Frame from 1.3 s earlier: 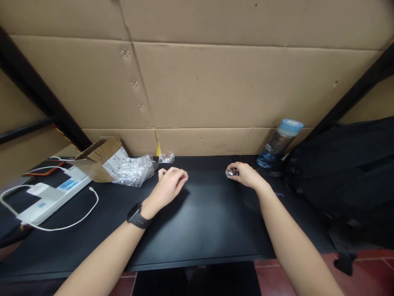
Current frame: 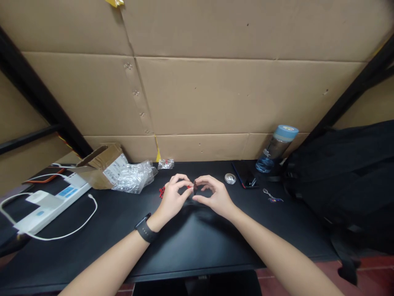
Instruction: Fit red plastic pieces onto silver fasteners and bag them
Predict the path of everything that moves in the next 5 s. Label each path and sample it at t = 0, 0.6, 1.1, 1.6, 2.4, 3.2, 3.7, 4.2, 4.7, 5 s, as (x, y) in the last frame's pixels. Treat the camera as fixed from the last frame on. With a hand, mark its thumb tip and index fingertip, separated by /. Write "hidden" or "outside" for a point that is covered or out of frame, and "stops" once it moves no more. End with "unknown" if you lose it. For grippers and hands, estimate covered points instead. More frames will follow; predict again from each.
silver round fastener: (195, 188) (195, 188) (192, 194) (196, 195) (208, 194) stops
red plastic piece: (191, 187) (194, 189) (194, 189) (200, 191) (209, 190) (210, 192) (209, 192) (209, 192) (209, 192) hidden
silver round fastener: hidden hidden hidden hidden hidden hidden (229, 177) (231, 178) (194, 189) (194, 188)
left hand: (192, 188)/(194, 189) (193, 189)/(194, 190) (193, 190)/(194, 190) (186, 186)/(191, 184) (170, 192)/(170, 194) (179, 195)/(180, 198) (186, 193)/(187, 192) (188, 190)/(188, 191) (192, 188)/(193, 189) (192, 187)/(192, 188)
right hand: (194, 199)/(196, 183) (194, 197)/(200, 190) (198, 193)/(196, 195) (202, 193)/(202, 195) (209, 188)/(211, 192) (214, 186)/(214, 187) (232, 182)/(227, 177) (234, 183)/(228, 175) (195, 200)/(195, 180) (194, 200)/(195, 181)

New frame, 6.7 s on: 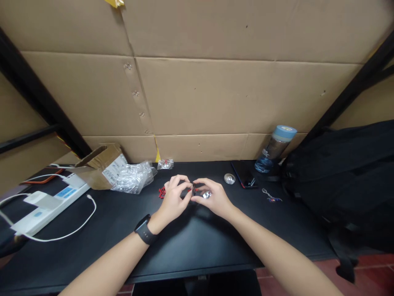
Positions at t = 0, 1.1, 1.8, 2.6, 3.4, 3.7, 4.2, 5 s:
silver round fastener: (207, 194) (207, 194) (207, 194) (202, 185) (196, 187) (197, 188) (203, 183) (206, 182)
red plastic piece: hidden hidden hidden (208, 182) (201, 186) (202, 188) (208, 184) (210, 183)
silver round fastener: (194, 190) (200, 201) (201, 204) (193, 190) (195, 188) (196, 188) (203, 183) (204, 181)
red plastic piece: (193, 190) (199, 198) (200, 201) (189, 187) (191, 186) (193, 189) (198, 185) (199, 183)
left hand: (190, 191)/(193, 191) (198, 201)/(201, 198) (199, 202)/(205, 200) (191, 187)/(192, 189) (192, 188)/(194, 188) (194, 190)/(195, 191) (148, 181)/(143, 169) (130, 174)/(132, 172)
right hand: (193, 201)/(194, 183) (202, 194)/(202, 197) (211, 193)/(208, 192) (207, 185)/(206, 186) (199, 189)/(195, 179) (198, 194)/(196, 181) (202, 191)/(202, 178) (204, 189)/(203, 176)

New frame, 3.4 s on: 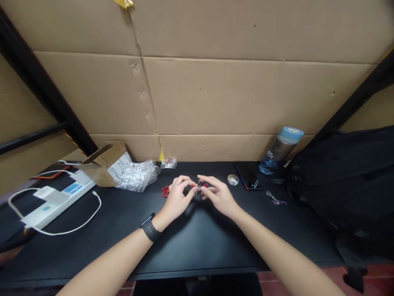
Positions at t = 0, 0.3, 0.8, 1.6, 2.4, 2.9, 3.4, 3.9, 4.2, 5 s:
silver round fastener: (200, 187) (201, 188) (207, 183) (209, 182) (211, 181) (211, 181) (210, 182) (217, 177) (227, 171) (220, 193)
red plastic piece: (204, 186) (206, 189) (211, 184) (213, 183) (215, 183) (215, 183) (214, 183) (221, 177) (231, 173) (224, 192)
silver round fastener: (198, 188) (199, 188) (206, 183) (208, 182) (210, 181) (210, 181) (209, 181) (215, 176) (224, 171) (218, 195)
red plastic piece: (194, 186) (196, 189) (201, 185) (202, 183) (205, 182) (205, 183) (204, 184) (210, 177) (221, 172) hidden
small clear plastic bag: hidden hidden hidden hidden (149, 167) (136, 154) (135, 160) (168, 157) (211, 186) (205, 186)
bundle of clear plastic bags: (138, 175) (138, 175) (140, 172) (141, 174) (150, 176) (144, 177) stops
left hand: (195, 188)/(197, 188) (198, 190)/(198, 191) (152, 180)/(147, 168) (135, 172)/(136, 170) (146, 164)/(152, 159) (131, 161)/(135, 155) (136, 164)/(139, 159) (168, 171)/(173, 165) (204, 201)/(212, 198) (207, 214)/(213, 202)
right hand: (203, 189)/(199, 179) (201, 194)/(199, 181) (205, 191)/(205, 178) (207, 189)/(206, 176) (210, 188)/(209, 175) (209, 188)/(208, 175) (209, 190)/(207, 176) (214, 182)/(213, 171) (223, 176)/(223, 166) (218, 203)/(219, 195)

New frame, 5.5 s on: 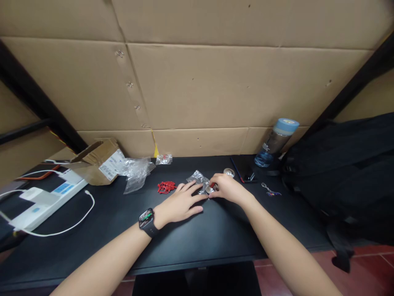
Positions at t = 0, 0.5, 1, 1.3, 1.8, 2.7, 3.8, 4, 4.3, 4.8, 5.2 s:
small clear plastic bag: (199, 181) (198, 180) (196, 182) (196, 186) (195, 185) (196, 190) stops
left hand: (202, 208)/(210, 197) (201, 208)/(209, 198) (199, 208)/(208, 200) (193, 203)/(201, 202) (191, 187)/(190, 188) (197, 196)/(193, 191) (194, 192)/(196, 186) (195, 192)/(195, 185) (198, 195)/(195, 185) (196, 193)/(195, 181) (193, 192)/(194, 179)
right hand: (210, 197)/(210, 188) (208, 190)/(208, 182) (205, 184)/(205, 179) (201, 185)/(201, 178) (202, 188)/(202, 187) (205, 192)/(196, 186) (200, 194)/(198, 186) (201, 194)/(198, 185) (202, 196)/(198, 186) (198, 193)/(198, 185) (202, 192)/(197, 184)

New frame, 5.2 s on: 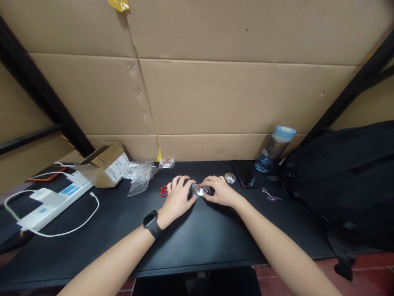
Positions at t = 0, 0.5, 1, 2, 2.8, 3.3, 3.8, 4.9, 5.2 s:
small clear plastic bag: (200, 191) (195, 187) (180, 166) stops
silver round fastener: hidden hidden hidden (228, 176) (196, 178) (190, 184) (190, 184) (194, 188) (192, 191)
red plastic piece: hidden hidden hidden (178, 181) (188, 183) (187, 183) (188, 184) (193, 189) (195, 190)
left hand: (194, 196)/(196, 183) (173, 176)/(175, 173) (174, 189)/(175, 187) (183, 183)/(184, 185) (188, 183)/(187, 184) (189, 185)/(191, 186) (188, 186)/(191, 186) (193, 189)/(194, 182) (194, 198)/(195, 188)
right hand: (204, 196)/(199, 188) (202, 190)/(196, 186) (186, 167)/(182, 165) (230, 180)/(226, 176) (199, 186)/(200, 174) (192, 194)/(194, 179) (191, 196)/(194, 181) (196, 191)/(197, 194) (198, 193)/(199, 196)

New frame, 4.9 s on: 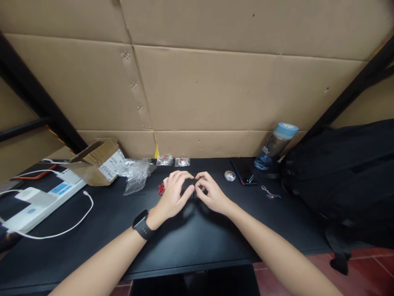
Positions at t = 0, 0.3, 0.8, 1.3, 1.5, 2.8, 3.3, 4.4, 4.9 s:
silver round fastener: (195, 187) (193, 191) (190, 189) (203, 187) (204, 187) (204, 187) (204, 187) (204, 187) hidden
red plastic piece: (193, 188) (195, 189) (196, 188) (206, 184) (205, 183) (205, 183) (205, 183) hidden hidden
silver round fastener: hidden hidden hidden hidden hidden (200, 177) (192, 184) (192, 187) (191, 197)
red plastic piece: hidden hidden hidden hidden hidden (189, 180) (188, 182) (194, 183) (194, 193)
left hand: (192, 188)/(194, 181) (194, 197)/(194, 186) (192, 197)/(192, 187) (172, 185)/(175, 183) (173, 184)/(174, 186) (188, 182)/(189, 178) (190, 184)/(193, 184) (187, 184)/(191, 183) (195, 199)/(197, 194)
right hand: (196, 190)/(196, 192) (198, 192)/(198, 195) (202, 188)/(201, 190) (210, 180)/(210, 184) (217, 177)/(215, 175) (203, 186)/(201, 171) (193, 194)/(194, 179) (197, 188)/(196, 192) (199, 191)/(199, 195)

